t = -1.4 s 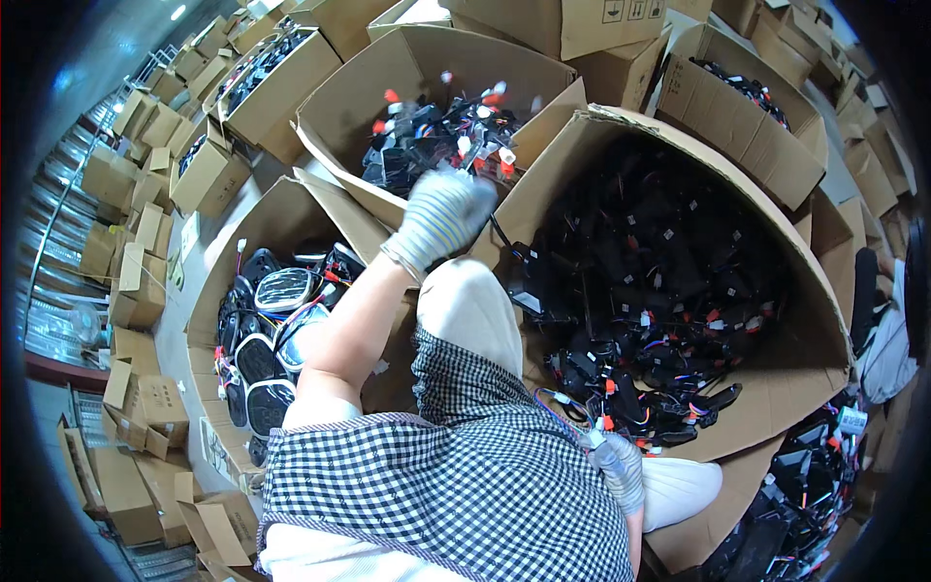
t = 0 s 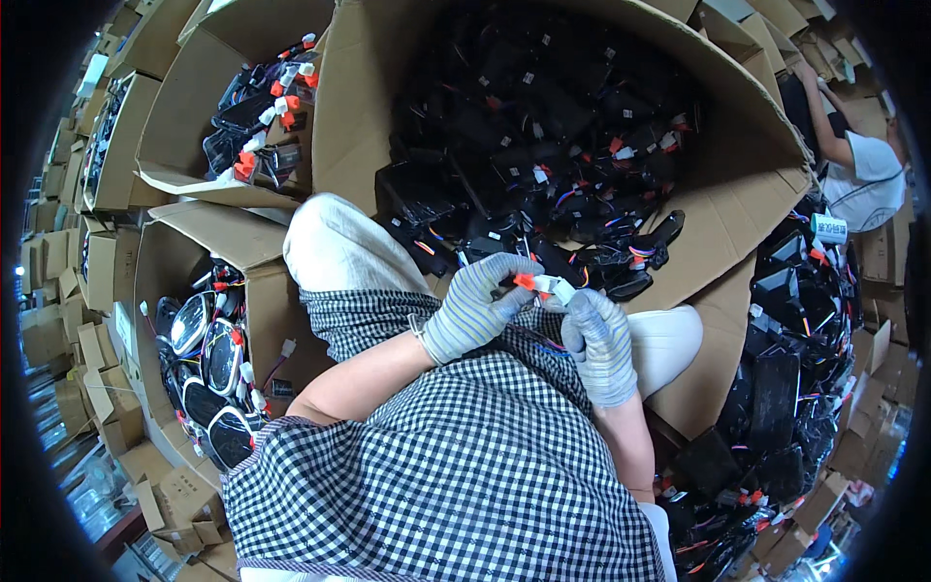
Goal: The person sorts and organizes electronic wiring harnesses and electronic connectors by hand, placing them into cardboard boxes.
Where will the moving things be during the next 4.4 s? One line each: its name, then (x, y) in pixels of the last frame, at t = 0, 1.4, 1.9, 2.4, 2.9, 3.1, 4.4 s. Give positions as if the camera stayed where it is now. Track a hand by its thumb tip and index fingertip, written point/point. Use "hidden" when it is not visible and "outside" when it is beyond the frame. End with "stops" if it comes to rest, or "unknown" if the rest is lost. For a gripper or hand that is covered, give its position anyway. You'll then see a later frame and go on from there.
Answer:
white test plug with coloured wires: (564, 292) (621, 305) (593, 183) (526, 271) (506, 284) (495, 294) (490, 274)
bunch of black display units with red and white connectors: (487, 255) (470, 260) (452, 252) (466, 237) (455, 238) (467, 242) (463, 247)
left hand: (528, 292)/(535, 273) (611, 308)/(613, 295) (446, 296)/(455, 297) (465, 277)/(470, 241) (463, 282)/(472, 256) (476, 305)/(473, 272) (447, 300)/(459, 287)
right hand: (581, 296)/(557, 310) (626, 314)/(618, 304) (596, 183)/(591, 184) (487, 291)/(489, 287) (514, 296)/(499, 310) (507, 292)/(493, 317) (496, 284)/(489, 279)

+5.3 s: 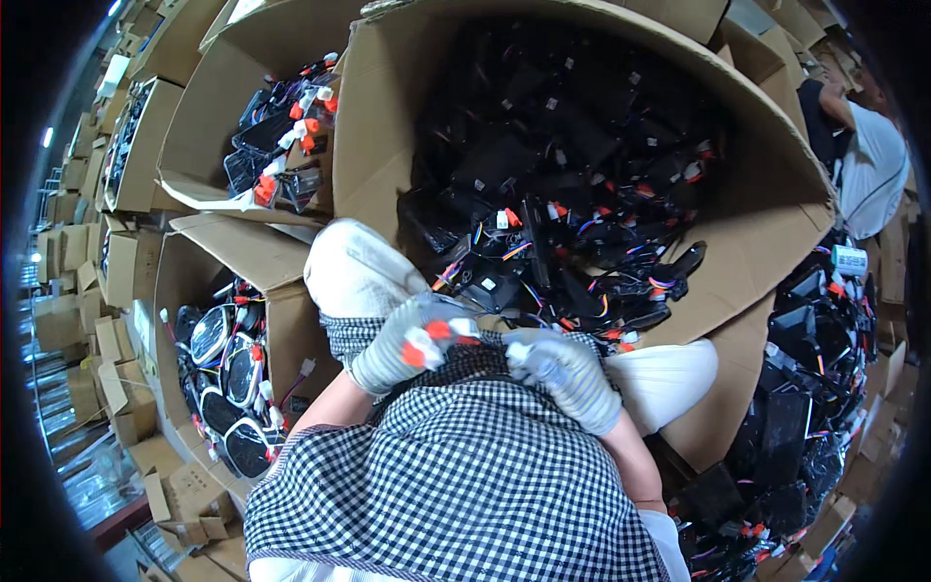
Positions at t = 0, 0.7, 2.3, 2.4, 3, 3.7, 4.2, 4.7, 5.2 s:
white test plug with coloured wires: (518, 352) (490, 371) (479, 252) (482, 244) (540, 347) (547, 359) (553, 369) (572, 342) (530, 351)
bunch of black display units with red and white connectors: (468, 276) (468, 311) (478, 311) (473, 311) (504, 315) (497, 306) (550, 302) (535, 285) (498, 286)
left hand: (456, 346)/(468, 333) (470, 367)/(470, 368) (489, 345)/(499, 306) (486, 344)/(497, 303) (522, 358)/(532, 307) (478, 323)/(489, 297) (503, 320)/(512, 294) (497, 322)/(503, 315) (476, 352)/(491, 328)
right hand: (533, 354)/(510, 354) (509, 378)/(516, 377) (482, 257)/(485, 256) (489, 245)/(490, 246) (540, 354)/(531, 341) (550, 355)/(522, 353) (572, 384)/(530, 353) (586, 352)/(556, 363) (555, 346)/(527, 374)

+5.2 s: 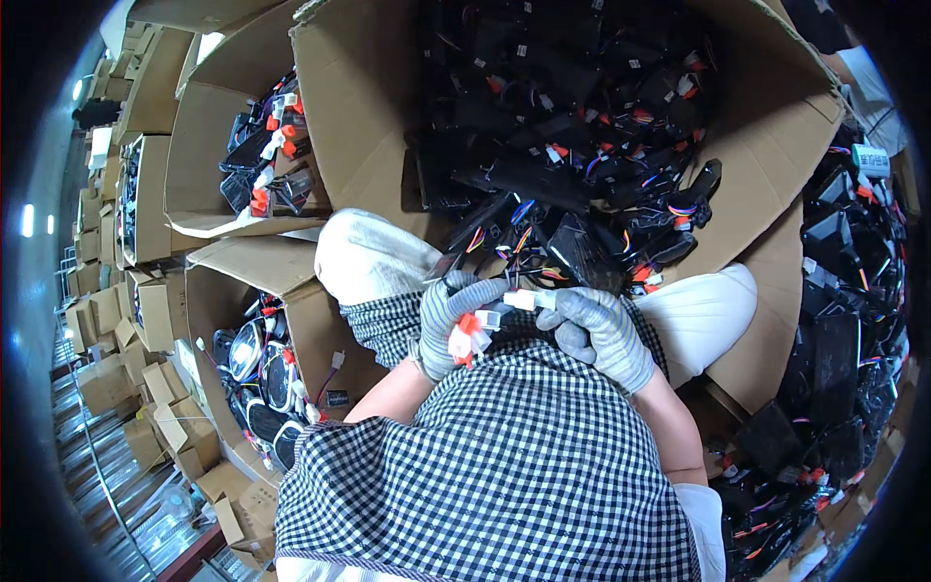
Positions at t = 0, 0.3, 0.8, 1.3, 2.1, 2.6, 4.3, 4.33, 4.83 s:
white test plug with coloured wires: (541, 300) (530, 306) (522, 314) (518, 309) (542, 247) (568, 267) (508, 319) (508, 318) (543, 177)
bunch of black display units with red and white connectors: (502, 240) (504, 234) (511, 237) (512, 227) (507, 227) (515, 226) (523, 235) stops
left hand: (494, 312)/(503, 285) (488, 310)/(498, 287) (506, 341)/(512, 314) (511, 327)/(517, 299) (494, 277)/(497, 248) (504, 279)/(508, 247) (491, 346)/(498, 311) (490, 345)/(496, 311) (493, 319)/(492, 274)
right hand: (566, 290)/(545, 326) (554, 296)/(537, 332) (538, 304)/(526, 322) (537, 297)/(534, 316) (550, 262)/(550, 255) (576, 273)/(560, 290) (498, 316)/(515, 331) (496, 316)/(514, 331) (551, 191)/(543, 203)

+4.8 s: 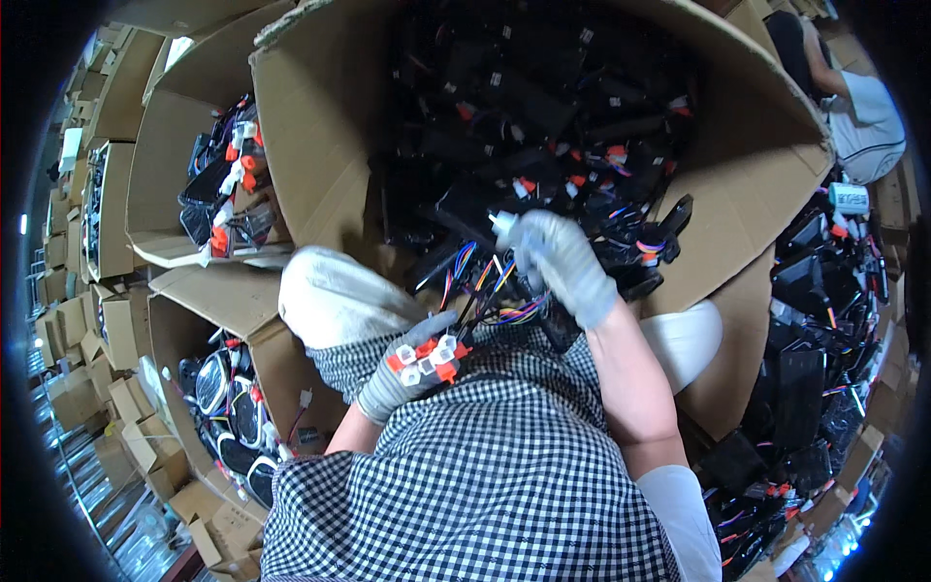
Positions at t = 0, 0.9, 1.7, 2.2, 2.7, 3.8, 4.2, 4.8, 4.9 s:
white test plug with coloured wires: (503, 224) (451, 159) (543, 323) (551, 319) (543, 332) (541, 363) (549, 363) (582, 331) (576, 331)
bunch of black display units with red and white connectors: (480, 276) (469, 283) (453, 287) (463, 286) (456, 281) (421, 284) (407, 307) (206, 249) (174, 238)
left hand: (453, 365)/(451, 319) (451, 354)/(453, 326) (484, 341)/(482, 320) (486, 346)/(486, 313) (490, 354)/(498, 328) (494, 373)/(507, 343) (452, 314)/(459, 281) unknown
right hand: (511, 239)/(502, 251) (460, 166)/(471, 169) (553, 327)/(562, 309) (562, 321)/(553, 333) (552, 338)/(546, 351) (518, 321)/(512, 306) (555, 370)/(549, 368) (588, 338)/(574, 341) (584, 340)/(568, 343)

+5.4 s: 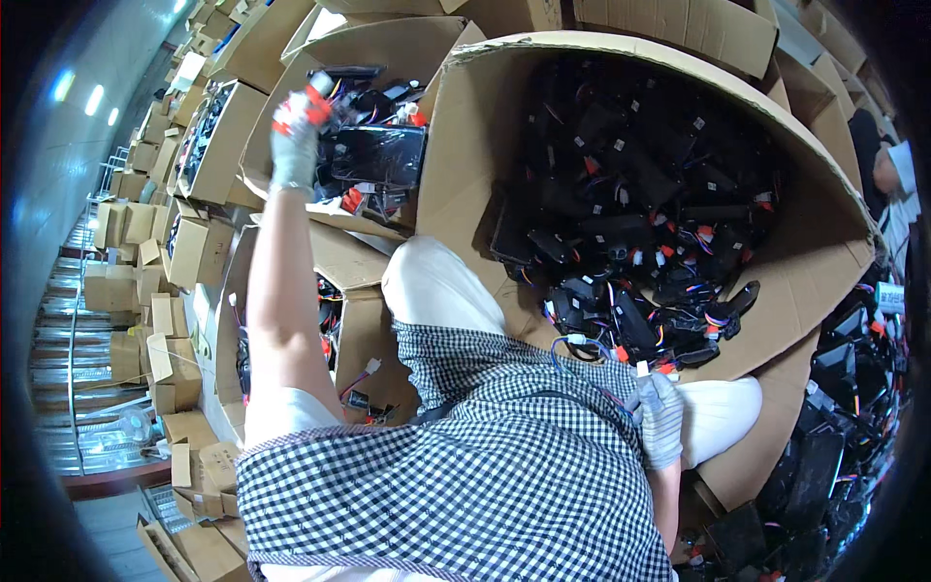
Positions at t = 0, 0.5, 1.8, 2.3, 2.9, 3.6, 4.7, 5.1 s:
white test plug with coloured wires: (643, 370) (626, 373) (642, 358) (571, 389) (550, 410) (557, 381) (561, 351) (560, 347)
black display unit with cable and connectors: hidden (583, 300) (570, 282) (565, 281) (566, 292) (540, 265) (529, 261) (530, 262)
left hand: (314, 95)/(315, 100) (406, 215)/(370, 182) (590, 332)/(601, 304) (558, 381)/(557, 380) (587, 292)/(584, 276) (534, 335)/(543, 307) (543, 363)/(551, 344) (550, 360)/(554, 345)
right hand: (648, 378)/(638, 394) (630, 381)/(623, 391) (649, 366)/(630, 367) (577, 396)/(577, 404) (556, 422)/(541, 411) (567, 386)/(561, 396) (570, 352)/(570, 367) (568, 344)/(560, 360)

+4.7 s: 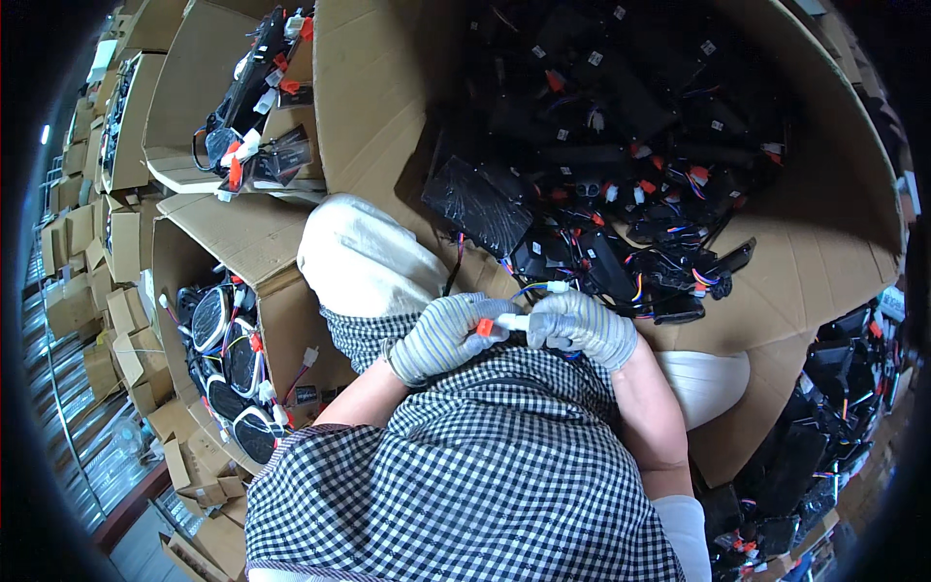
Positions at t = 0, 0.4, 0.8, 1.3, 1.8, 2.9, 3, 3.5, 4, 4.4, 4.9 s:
white test plug with coloured wires: (521, 323) (519, 314) (519, 313) (636, 195) (704, 225) (603, 301) (586, 316) (554, 322) (542, 329) (535, 327) (507, 321)
black display unit with cable and connectors: hidden hidden hidden hidden (591, 257) (577, 249) (570, 261) (569, 245) stops
left hand: (501, 336)/(510, 309) (509, 329)/(513, 307) (509, 327)/(513, 307) (505, 299)/(506, 289) (490, 303)/(500, 291) (546, 318)/(550, 306) (544, 323)/(549, 306) (526, 334)/(544, 291) (523, 341)/(540, 302) (517, 340)/(536, 301) (500, 338)/(507, 313)
right hand: (533, 326)/(533, 341) (530, 314)/(521, 326) (531, 310)/(519, 320) (641, 206)/(629, 204) (705, 228)/(696, 220) (615, 310)/(595, 315) (598, 319)/(582, 328) (578, 320)/(546, 340) (561, 323)/(533, 339) (550, 324)/(531, 345) (526, 322)/(522, 329)

